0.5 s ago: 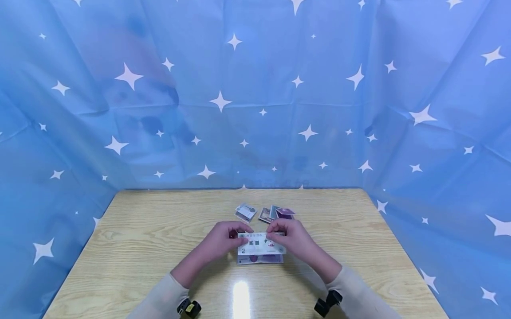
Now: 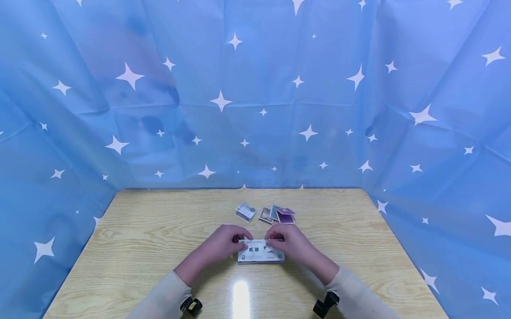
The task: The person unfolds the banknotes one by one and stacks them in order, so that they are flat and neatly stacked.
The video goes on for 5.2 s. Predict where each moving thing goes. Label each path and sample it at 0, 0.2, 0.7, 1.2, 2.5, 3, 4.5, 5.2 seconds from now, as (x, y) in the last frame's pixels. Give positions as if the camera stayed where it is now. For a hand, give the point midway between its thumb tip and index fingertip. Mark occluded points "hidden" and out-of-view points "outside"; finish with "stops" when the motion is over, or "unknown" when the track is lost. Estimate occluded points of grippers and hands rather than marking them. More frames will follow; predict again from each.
left hand: (256, 244) (255, 246) (254, 247) (253, 247) (248, 205) (249, 209) (248, 205) (253, 214)
right hand: (272, 243) (271, 243) (271, 247) (271, 247) (255, 205) (251, 209) (255, 202) (263, 215)

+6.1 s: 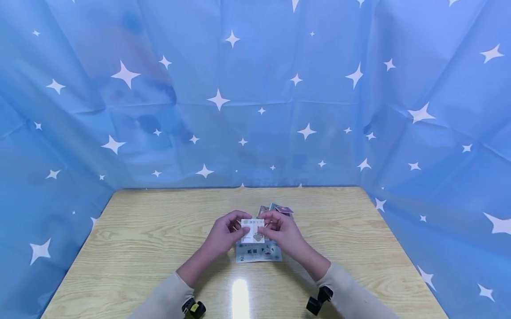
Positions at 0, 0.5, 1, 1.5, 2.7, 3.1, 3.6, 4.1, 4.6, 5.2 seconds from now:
white banknote with beige print: (252, 230) (251, 232) (252, 232) (251, 229) (257, 231) (258, 238) (259, 248) stops
left hand: (257, 224) (255, 226) (258, 225) (256, 223) (252, 225) (250, 233) (252, 243) stops
right hand: (264, 225) (262, 226) (263, 227) (266, 228) (272, 223) (275, 230) (275, 240) stops

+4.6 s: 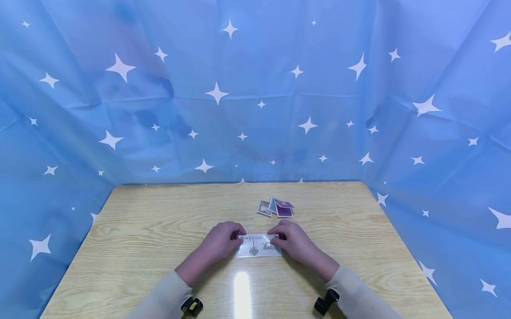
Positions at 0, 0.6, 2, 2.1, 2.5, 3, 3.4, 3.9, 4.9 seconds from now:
left hand: (250, 239) (248, 239) (264, 217) (270, 212) (281, 198) (285, 209) (285, 209) (285, 210) (286, 205)
right hand: (275, 239) (275, 239) (292, 209) (294, 206) (294, 201) (292, 205) stops

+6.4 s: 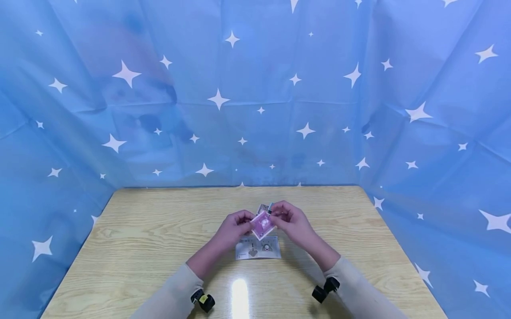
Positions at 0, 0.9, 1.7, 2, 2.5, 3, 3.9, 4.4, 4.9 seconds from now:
left hand: (262, 224) (260, 222) (257, 226) (257, 226) (258, 223) (257, 222) (257, 221) (254, 221) (251, 223)
right hand: (276, 216) (267, 222) (266, 224) (265, 223) (266, 224) (267, 228) (270, 226) (268, 224) (274, 222)

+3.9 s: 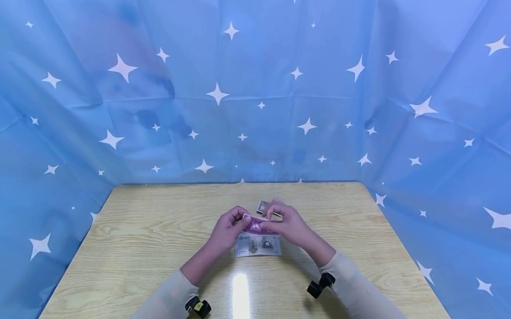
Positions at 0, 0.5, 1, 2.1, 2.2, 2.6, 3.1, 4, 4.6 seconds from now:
magenta banknote with white border: (257, 226) (259, 227) (259, 227) (258, 243) stops
left hand: (257, 219) (254, 219) (252, 221) (254, 239) (253, 239) (252, 241) (253, 241) (259, 218) (281, 199)
right hand: (270, 224) (269, 222) (274, 219) (273, 237) (272, 237) (272, 240) (272, 241) (285, 216) (288, 203)

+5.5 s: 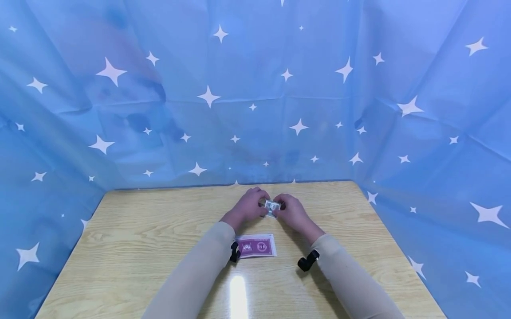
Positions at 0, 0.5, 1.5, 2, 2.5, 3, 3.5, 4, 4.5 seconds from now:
teal banknote with white border: (271, 208) (270, 209) (254, 223) (251, 225) (253, 231) (247, 228) (248, 229) stops
left hand: (275, 206) (276, 204) (258, 218) (254, 229) (255, 233) (248, 221) (252, 222) stops
right hand: (280, 207) (279, 204) (264, 216) (261, 218) (255, 220) (259, 221) (260, 224) (260, 224) (258, 228)

